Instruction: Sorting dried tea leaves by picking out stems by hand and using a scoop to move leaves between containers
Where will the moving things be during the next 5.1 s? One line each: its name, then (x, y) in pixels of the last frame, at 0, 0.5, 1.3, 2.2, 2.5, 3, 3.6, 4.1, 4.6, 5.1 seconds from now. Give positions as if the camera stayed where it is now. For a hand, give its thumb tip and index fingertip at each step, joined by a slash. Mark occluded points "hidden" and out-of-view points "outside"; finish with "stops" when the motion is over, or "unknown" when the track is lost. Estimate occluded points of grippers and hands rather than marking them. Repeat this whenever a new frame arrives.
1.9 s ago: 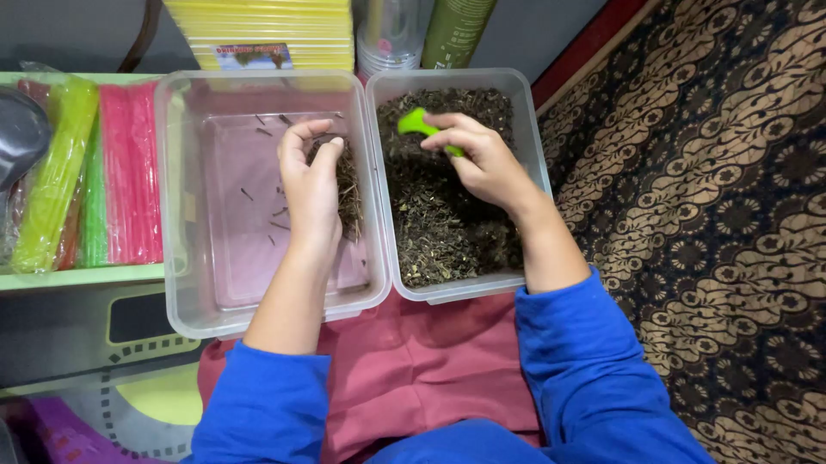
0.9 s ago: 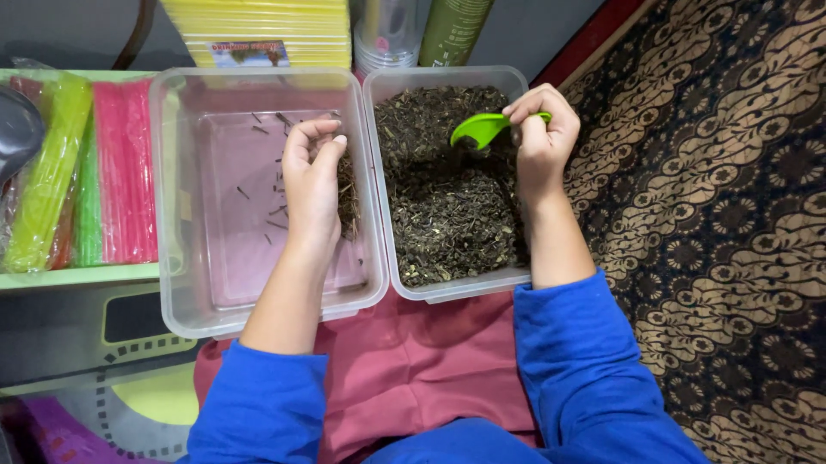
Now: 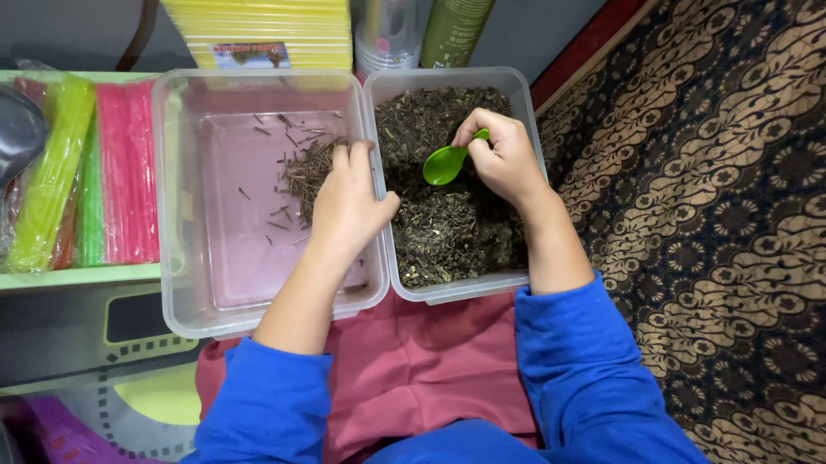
green plastic spoon: (456, 157) (461, 160) (470, 146) (488, 85) (479, 91) (483, 92) (489, 100) (483, 110) (478, 120) (479, 145)
left hand: (386, 200)/(373, 149) (387, 198)/(374, 160) (414, 194)/(419, 157) (359, 140)/(364, 131) (342, 140)/(336, 112) (344, 137)/(342, 113) (348, 138)/(349, 117) (361, 142)/(360, 123) (398, 163)/(403, 146) (433, 194)/(441, 176)
right hand: (475, 140)/(459, 143) (488, 149)/(476, 152) (500, 114)/(494, 109) (515, 98)/(503, 91) (505, 101)/(493, 95) (514, 100)/(502, 97) (522, 96)/(512, 90) (515, 100)/(506, 95) (515, 100)/(505, 97) (515, 119)/(506, 120)

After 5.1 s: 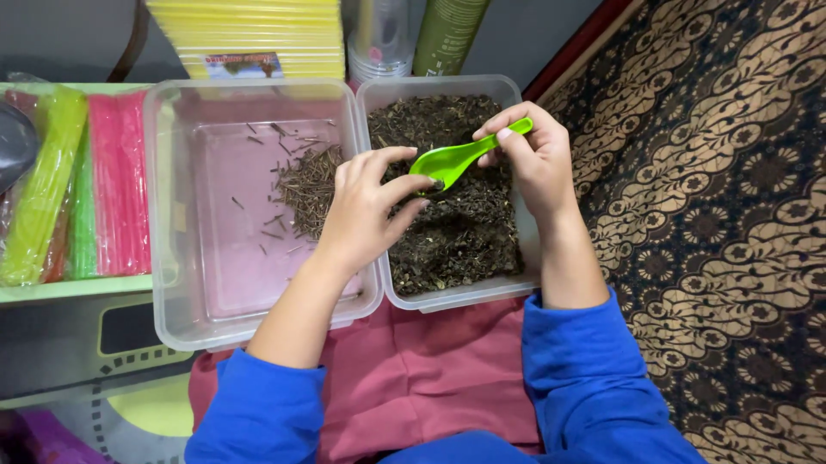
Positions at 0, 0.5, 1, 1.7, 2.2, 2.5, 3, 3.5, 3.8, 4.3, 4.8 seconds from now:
green plastic spoon: (465, 155) (466, 133) (467, 103) (426, 95) (389, 138) (394, 148) (416, 151) (436, 145) (451, 152) (438, 175) (438, 173)
left hand: (420, 203)/(427, 185) (398, 175)/(403, 168) (329, 150)/(311, 127) (339, 148)/(329, 128) (341, 146)/(336, 130) (342, 149)/(338, 133) (352, 152)/(350, 138) (373, 166)/(368, 151) (380, 178)/(377, 161) (394, 199)/(399, 178) (397, 205)/(399, 195)
right hand: (499, 129)/(490, 130) (497, 121)/(490, 123) (483, 110)/(472, 103) (445, 121)/(426, 100) (401, 164)/(384, 151) (402, 161)/(389, 155) (426, 130)/(416, 140) (457, 116)/(442, 125) (485, 113)/(467, 124) (448, 144)/(439, 147) (447, 150)/(443, 134)

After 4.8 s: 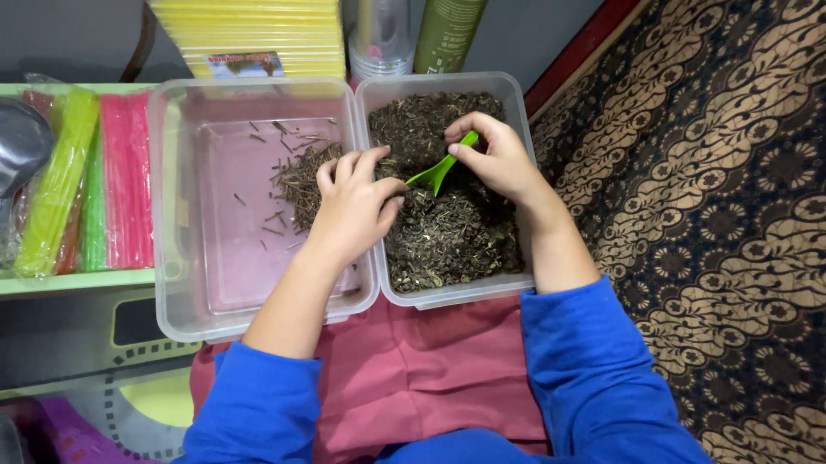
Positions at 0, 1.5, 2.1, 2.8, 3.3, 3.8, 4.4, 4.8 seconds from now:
green plastic spoon: (440, 170) (432, 175) (432, 175) (432, 175) (434, 176) (428, 172) (410, 194) (433, 138)
left hand: (398, 202)/(400, 191) (406, 191)/(402, 188) (405, 190)/(403, 187) (351, 155)/(341, 154) (323, 146)/(312, 133) (324, 144)/(316, 132) (326, 144)/(321, 135) (331, 144)/(328, 135)
right hand: (449, 147)/(446, 131) (420, 187)/(422, 181) (421, 185)/(417, 181) (418, 205)/(423, 198) (455, 156)/(456, 115) (442, 186)/(427, 190) (425, 196)/(405, 199) (440, 151)/(424, 150)

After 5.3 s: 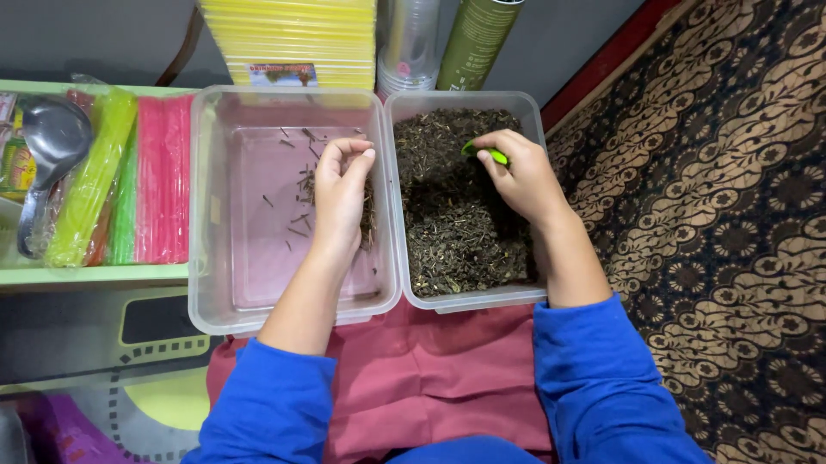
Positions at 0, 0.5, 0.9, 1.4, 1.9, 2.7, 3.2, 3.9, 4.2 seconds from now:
green plastic spoon: (481, 151) (480, 151) (481, 161) (488, 164) (476, 174) (458, 186) stops
left hand: (370, 155)/(367, 146) (371, 155)/(370, 146) (375, 153)/(374, 145) (385, 161)/(386, 153) (435, 213)/(442, 188) (421, 211)/(428, 191) (422, 212)/(421, 200) (418, 192)/(414, 189) (361, 146)/(362, 142)
right hand: (481, 152)/(472, 144) (481, 145)/(473, 144) (483, 148)/(477, 149) (495, 143)/(487, 142) (487, 150)/(480, 149) (469, 173)/(474, 157) (473, 170)/(474, 158) (474, 159)/(483, 162) (477, 152)/(483, 160)

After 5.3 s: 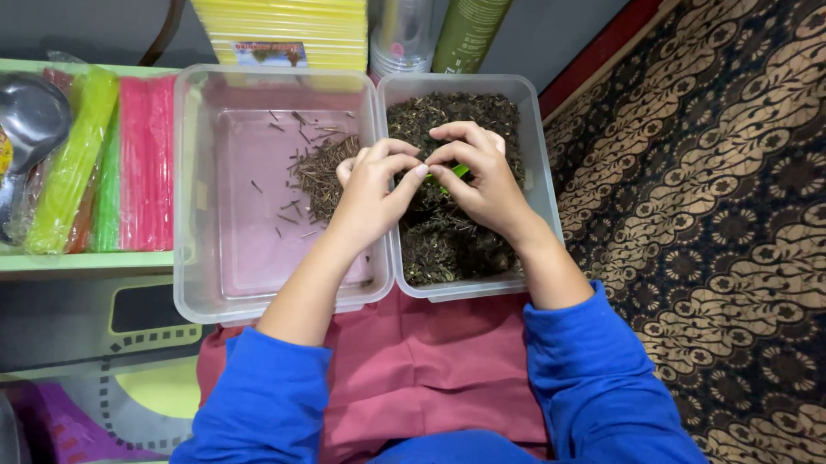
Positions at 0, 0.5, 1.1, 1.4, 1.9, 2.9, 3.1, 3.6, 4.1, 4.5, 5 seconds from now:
green plastic spoon: (452, 175) (452, 175) (475, 123) (484, 139) (479, 155) (464, 166) (465, 165) (466, 166) (458, 171) (465, 163) (463, 167)
left hand: (424, 171)/(424, 173) (354, 136)/(350, 127) (345, 137)/(328, 116) (347, 136)/(331, 116) (353, 138)/(343, 120) (357, 140)/(349, 125) (389, 154)/(383, 153) (425, 209)/(429, 202) (425, 214)/(427, 209) (422, 213)/(425, 203) (425, 207)/(428, 196)
right hand: (431, 170)/(429, 165) (446, 191)/(436, 166) (497, 138)/(498, 129) (509, 136)/(511, 121) (490, 137)/(489, 124) (471, 150)/(468, 142) (470, 147)/(468, 139) (473, 143)/(472, 135) (460, 154)/(456, 145) (473, 141)/(473, 132) (468, 145)/(467, 136)

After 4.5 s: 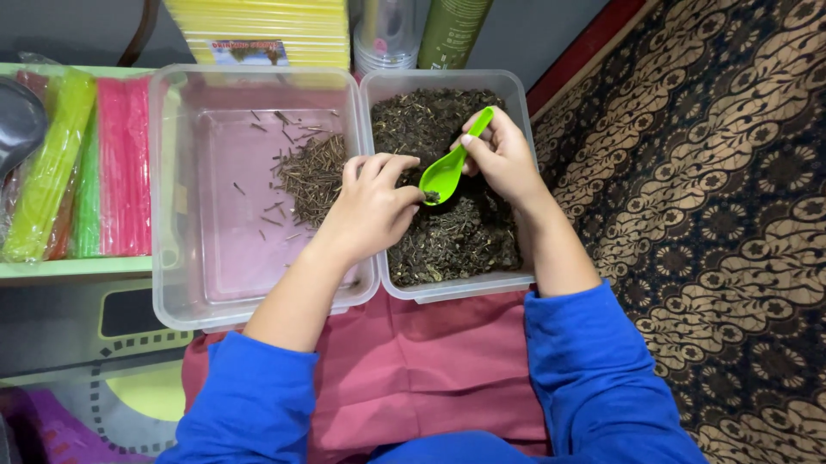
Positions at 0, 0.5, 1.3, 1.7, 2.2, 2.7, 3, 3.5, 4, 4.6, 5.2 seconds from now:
green plastic spoon: (454, 160) (452, 164) (454, 158) (454, 160) (457, 159) (463, 132) (437, 163) (421, 180) (425, 177) (442, 163) (445, 161)
left hand: (411, 212)/(413, 201) (413, 206)/(416, 194) (409, 210)/(418, 188) (412, 210)/(420, 196) (412, 197)/(411, 191) (399, 187)/(401, 175) (390, 181)/(394, 171) (386, 175)/(389, 167) (388, 175)/(389, 167) (404, 190)/(379, 198) (397, 185)/(385, 195)
right hand: (462, 137)/(462, 127) (456, 141)/(455, 132) (464, 136)/(466, 127) (466, 138)/(467, 129) (468, 137)/(470, 128) (467, 140)/(466, 141) (450, 166)/(449, 163) (430, 183)/(428, 180) (438, 164)/(435, 157) (458, 145)/(462, 140) (460, 143)/(465, 139)

